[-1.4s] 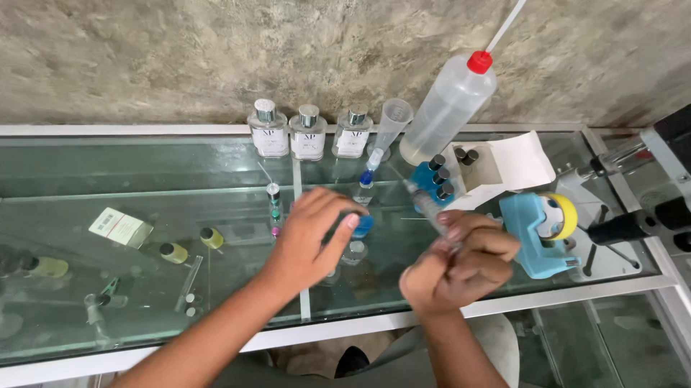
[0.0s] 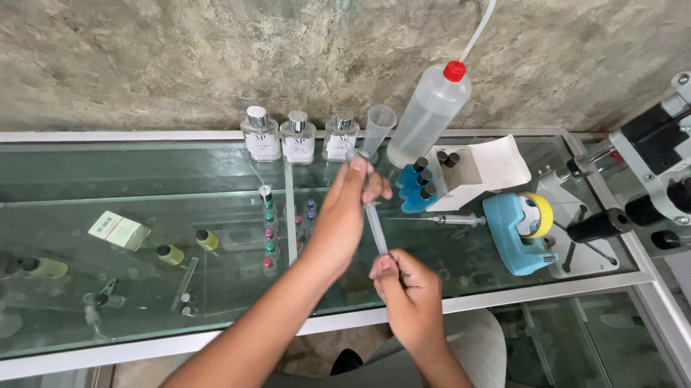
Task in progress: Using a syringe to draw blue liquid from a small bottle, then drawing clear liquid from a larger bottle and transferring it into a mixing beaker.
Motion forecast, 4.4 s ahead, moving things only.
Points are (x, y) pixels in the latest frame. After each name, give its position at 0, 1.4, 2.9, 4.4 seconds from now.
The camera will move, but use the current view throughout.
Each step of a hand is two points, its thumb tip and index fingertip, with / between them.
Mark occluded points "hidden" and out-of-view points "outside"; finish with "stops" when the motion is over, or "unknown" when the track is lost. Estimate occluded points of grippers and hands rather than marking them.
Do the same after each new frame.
clear plastic syringe with needle: (367, 203) (398, 208) (409, 150) (381, 168)
left hand: (355, 163)/(373, 196) (399, 212)/(419, 202) (350, 242)/(348, 221) (357, 242)/(350, 226)
right hand: (383, 258)/(375, 283) (432, 230)/(421, 222) (438, 124)/(421, 120) (407, 132)/(388, 123)

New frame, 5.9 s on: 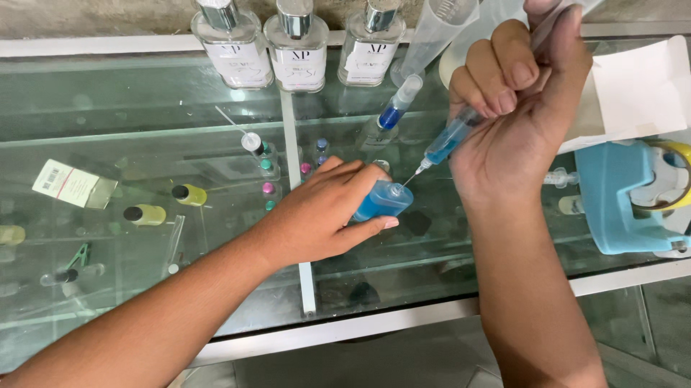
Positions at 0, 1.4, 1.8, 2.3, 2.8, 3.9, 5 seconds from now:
clear plastic syringe with needle: (471, 116) (479, 113) (483, 111) (486, 113) (490, 114) (497, 105) (496, 109)
right hand: (577, 25)/(532, 9) (590, 18)/(554, 8) (603, 17)/outside (613, 20)/outside (632, 23)/outside (628, 42)/outside (616, 29)/(579, 29)

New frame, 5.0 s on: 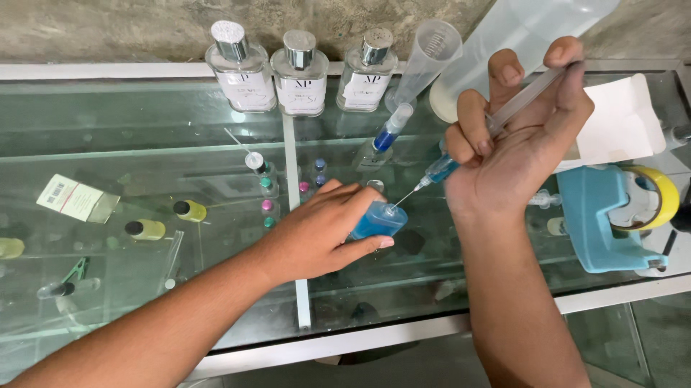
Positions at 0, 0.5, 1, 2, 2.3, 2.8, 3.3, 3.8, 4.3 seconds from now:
clear plastic syringe with needle: (477, 137) (475, 139) (474, 142) (466, 140) (444, 119) (461, 121) (463, 130) (465, 131) (473, 132)
left hand: (390, 241)/(376, 218) (390, 243)/(377, 218) (390, 242)/(377, 217) (390, 239)/(381, 212) (389, 229)/(377, 201) (389, 236)/(379, 206) stops
right hand: (572, 73)/(544, 72) (565, 76)/(542, 70) (552, 85)/(544, 70) (534, 105)/(528, 65) (485, 73)/(449, 57) (516, 67)/(479, 52) (533, 71)/(482, 62) (530, 66)/(510, 80) (555, 69)/(523, 52)

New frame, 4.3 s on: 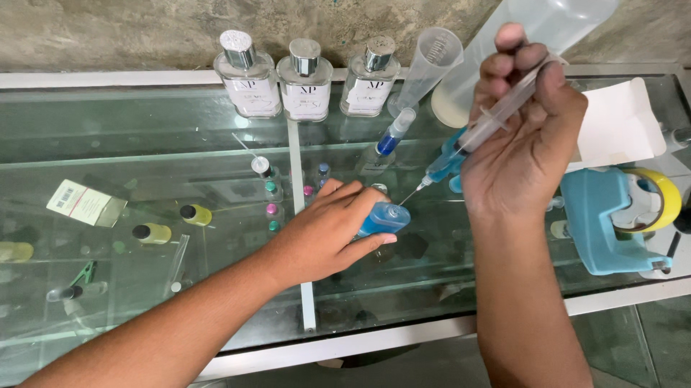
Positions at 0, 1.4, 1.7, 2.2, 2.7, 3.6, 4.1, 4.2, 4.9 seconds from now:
clear plastic syringe with needle: (474, 136) (501, 155) (505, 162) (506, 161) (506, 160) (508, 163) (512, 157) (511, 163) (569, 240)
small glass bottle of blue liquid: (382, 220) (383, 221) (383, 220) (382, 220) (381, 220) (381, 220) (380, 220) (378, 222) (384, 241)
left hand: (392, 239)/(382, 214) (392, 239)/(382, 213) (391, 238)/(382, 214) (390, 239)/(382, 212) (391, 239)/(382, 212) (390, 237)/(380, 213) (390, 238)/(376, 214) (387, 242)/(373, 214) (374, 206)/(376, 204)
right hand: (553, 74)/(522, 58) (660, 102)/(566, 134) (668, 107)/(582, 158) (644, 108)/(607, 140) (639, 108)/(625, 135) (642, 101)/(623, 129) (601, 96)/(611, 122) (597, 124)/(604, 120) (585, 284)/(570, 314)

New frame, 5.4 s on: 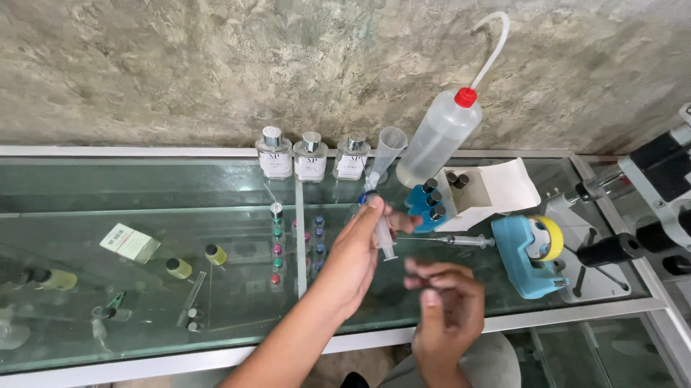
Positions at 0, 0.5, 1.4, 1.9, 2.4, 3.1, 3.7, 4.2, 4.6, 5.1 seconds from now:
clear plastic syringe with needle: (382, 231) (382, 212) (402, 226) (395, 219) (412, 234) (416, 236) (470, 255) stops
silver spray pump cap with dip tube: (276, 210) (276, 210) (276, 210) (276, 210) (276, 210) (276, 210) (276, 210) (315, 222) (392, 263) (419, 245)
left hand: (379, 200)/(395, 216) (380, 182)/(395, 209) (413, 206)/(431, 225) (399, 192)/(415, 215) (426, 226)/(433, 259) (426, 219)/(438, 223) (269, 225)/(248, 214) (323, 236)/(323, 223) (401, 273)/(388, 279) (358, 277)/(342, 235)
right hand: (431, 292)/(437, 283) (402, 268)/(391, 293) (416, 268)/(408, 301) (412, 286)/(397, 314) (422, 272)/(418, 308) (426, 279)/(405, 293) (507, 281)/(515, 252) (425, 284)/(423, 268) (401, 278)/(406, 264) (419, 251)/(423, 236)

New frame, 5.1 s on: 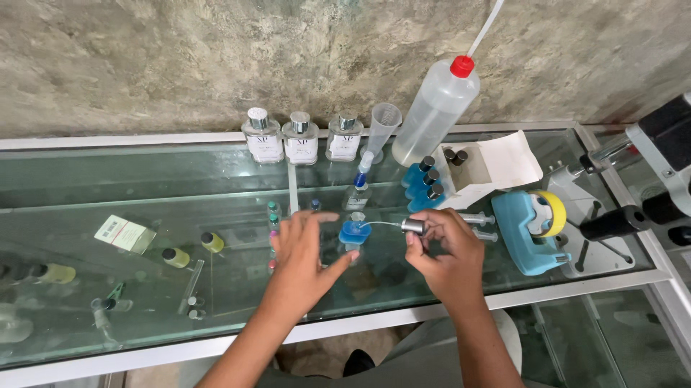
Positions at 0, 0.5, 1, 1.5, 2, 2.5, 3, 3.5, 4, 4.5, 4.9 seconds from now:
small glass bottle of blue liquid: (354, 232) (352, 225) (369, 213) (367, 202) (363, 206) (361, 209) (361, 211) (359, 216) (359, 216) (358, 206) (377, 210)
silver spray pump cap with dip tube: (412, 225) (365, 213) (375, 208) (375, 201) (371, 206) (372, 207) (374, 208) (377, 211) (377, 208) (375, 210) (379, 218)
left hand: (352, 261)/(334, 219) (360, 236)/(358, 220) (371, 235)/(365, 224) (370, 234)/(369, 215) (371, 238)/(371, 220) (372, 240)/(370, 222) (373, 242)/(372, 224) (372, 245)/(371, 229) (375, 242)/(378, 228) (375, 234)/(372, 216) (380, 238)/(381, 215)
right hand: (413, 231)/(416, 216) (367, 220)/(360, 201) (366, 219)/(370, 209) (370, 217)/(372, 208) (373, 216)/(370, 211) (373, 222)/(377, 222) (376, 222)/(383, 220) (374, 225)/(389, 224) (385, 219)/(368, 209) (397, 224)/(391, 212) (454, 241)/(451, 219)

